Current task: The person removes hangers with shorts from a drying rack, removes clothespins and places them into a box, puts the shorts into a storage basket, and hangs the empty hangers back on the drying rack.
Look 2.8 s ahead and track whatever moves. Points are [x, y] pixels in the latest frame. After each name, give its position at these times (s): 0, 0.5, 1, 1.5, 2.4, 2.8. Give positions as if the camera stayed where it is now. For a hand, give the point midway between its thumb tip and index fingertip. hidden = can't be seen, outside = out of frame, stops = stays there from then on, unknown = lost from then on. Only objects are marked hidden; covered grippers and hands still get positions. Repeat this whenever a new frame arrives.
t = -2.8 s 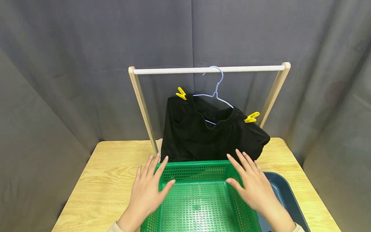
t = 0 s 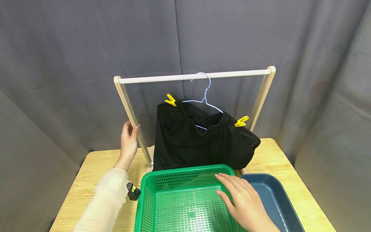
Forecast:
right hand: [214, 179] [217, 171] [229, 153] [239, 140] [245, 129] [244, 130]

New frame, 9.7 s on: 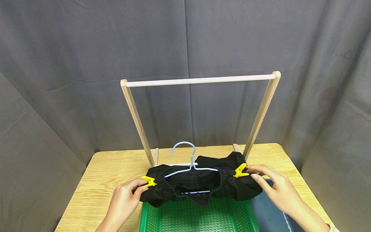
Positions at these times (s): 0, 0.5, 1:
right hand: [247, 169] [240, 162] [234, 166]

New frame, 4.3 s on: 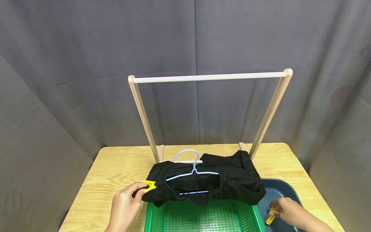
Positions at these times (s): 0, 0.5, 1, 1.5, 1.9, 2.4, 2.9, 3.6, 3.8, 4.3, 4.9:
light blue hanger: [194, 171] [195, 173] [197, 172] [198, 172] [198, 171] [197, 171] [199, 172] [201, 170] stops

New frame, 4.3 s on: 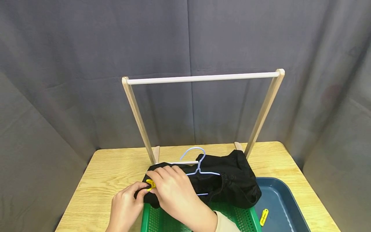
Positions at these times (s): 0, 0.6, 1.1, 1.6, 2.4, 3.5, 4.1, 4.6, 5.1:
yellow clothespin: [151, 185] [150, 187] [152, 189] [154, 189] [163, 192] [211, 185] [244, 183] [264, 175] [276, 172]
right hand: [153, 178] [151, 184] [154, 184] [153, 186] [160, 185] [208, 179] [239, 178] [259, 172] [268, 170]

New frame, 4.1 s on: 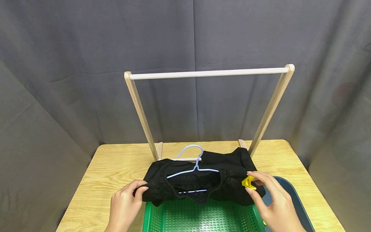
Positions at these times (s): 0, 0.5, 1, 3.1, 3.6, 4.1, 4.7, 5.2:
yellow clothespin: [249, 182] [270, 175] [281, 172] hidden hidden [270, 200] stops
right hand: [244, 177] [264, 171] [274, 169] unknown

